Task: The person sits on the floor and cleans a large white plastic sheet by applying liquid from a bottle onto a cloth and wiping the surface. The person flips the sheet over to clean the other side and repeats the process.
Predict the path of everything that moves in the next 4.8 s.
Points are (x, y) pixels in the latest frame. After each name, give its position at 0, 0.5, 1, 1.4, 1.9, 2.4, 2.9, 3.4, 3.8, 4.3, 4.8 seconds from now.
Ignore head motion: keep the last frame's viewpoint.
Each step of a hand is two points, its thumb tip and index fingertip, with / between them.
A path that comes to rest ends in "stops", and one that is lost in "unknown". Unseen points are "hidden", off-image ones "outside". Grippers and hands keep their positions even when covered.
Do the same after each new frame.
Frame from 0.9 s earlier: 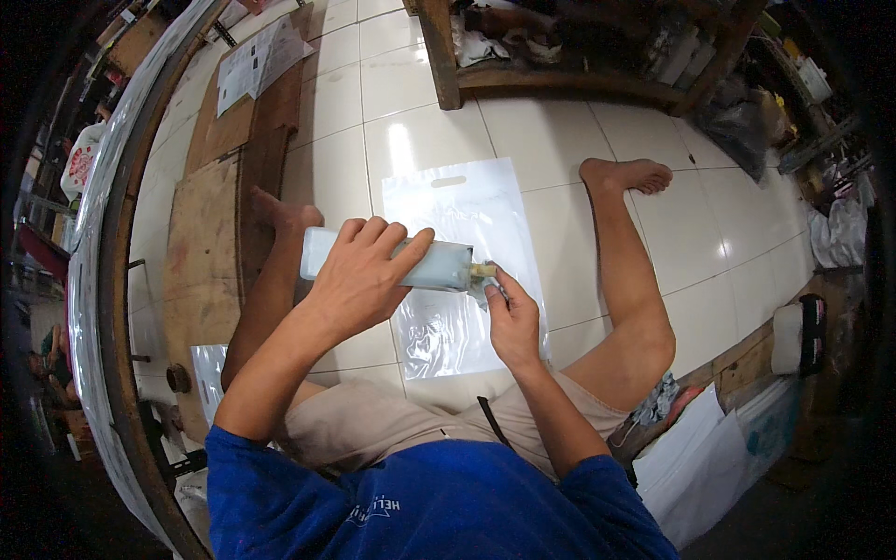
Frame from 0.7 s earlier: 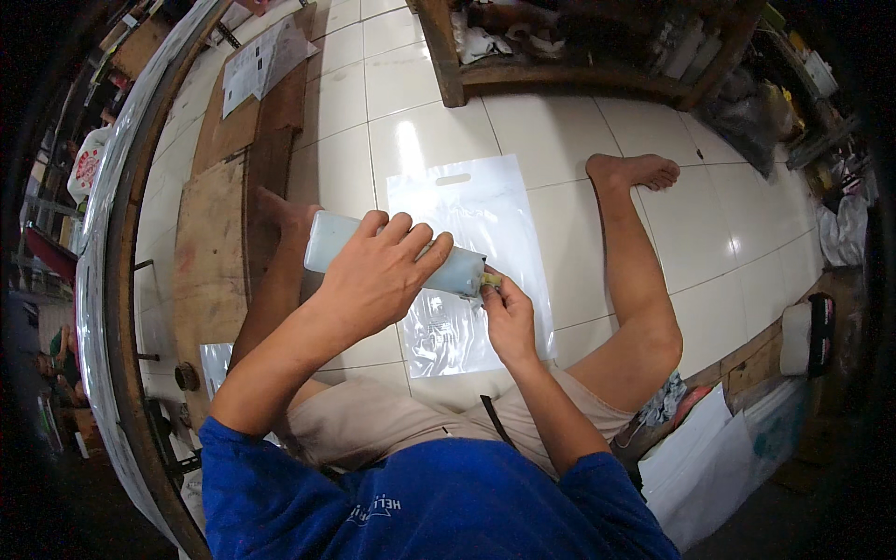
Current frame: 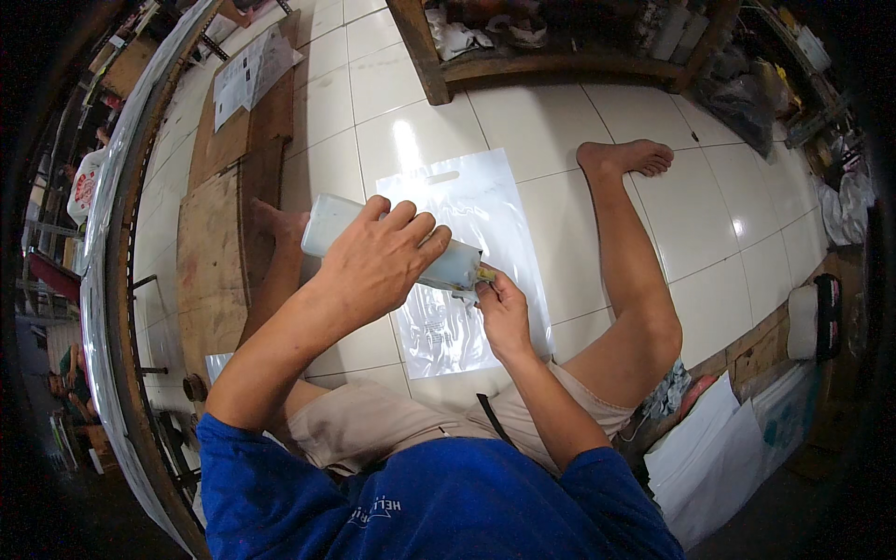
translucent plastic bottle of blue liquid: (395, 246) (391, 225) (424, 119) (428, 100) (426, 108) stops
small pale cloth: (473, 291) (476, 271) (505, 224) (514, 253) (459, 323) (441, 332) (440, 331) (435, 296) (444, 340) (471, 315) (479, 318)
left hand: (410, 265)/(439, 231) (400, 246)/(427, 206) (421, 131)/(406, 111) (425, 109)/(394, 95) (418, 367)/(407, 312) (428, 374)/(412, 316) unknown
right hand: (480, 284)/(473, 267) (487, 268)/(485, 248) (513, 225)/(513, 207) (517, 257)/(517, 240) (463, 331)/(455, 315) (445, 341)/(443, 338) (447, 338)/(442, 334) (440, 308)/(436, 305) (455, 346)/(449, 341) (473, 325)/(470, 316) (477, 327)/(478, 317)

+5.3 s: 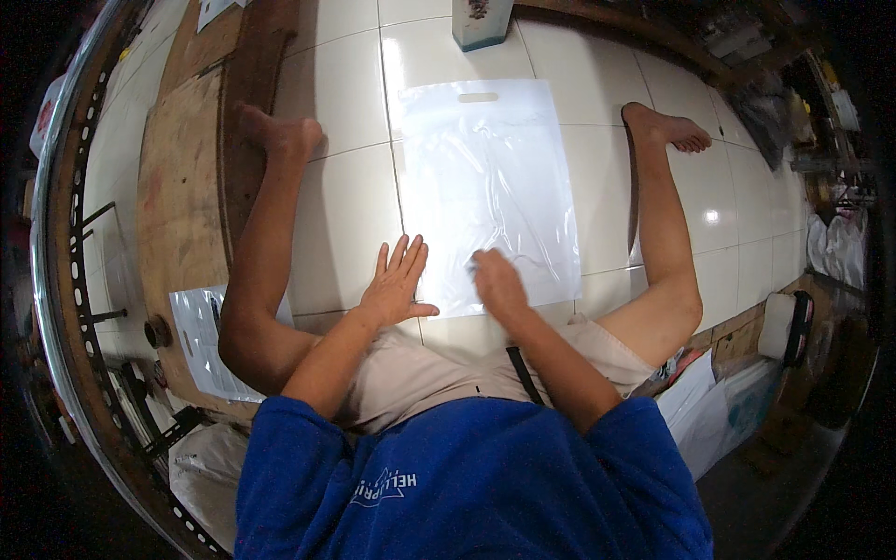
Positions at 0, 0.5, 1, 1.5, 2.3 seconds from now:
small pale cloth: (475, 262) (493, 208) (487, 202) (472, 201) (429, 240)
right hand: (476, 273)/(474, 261) (495, 219)/(493, 214) (487, 222)/(482, 213) (474, 220)/(468, 212) (436, 248)/(428, 242)

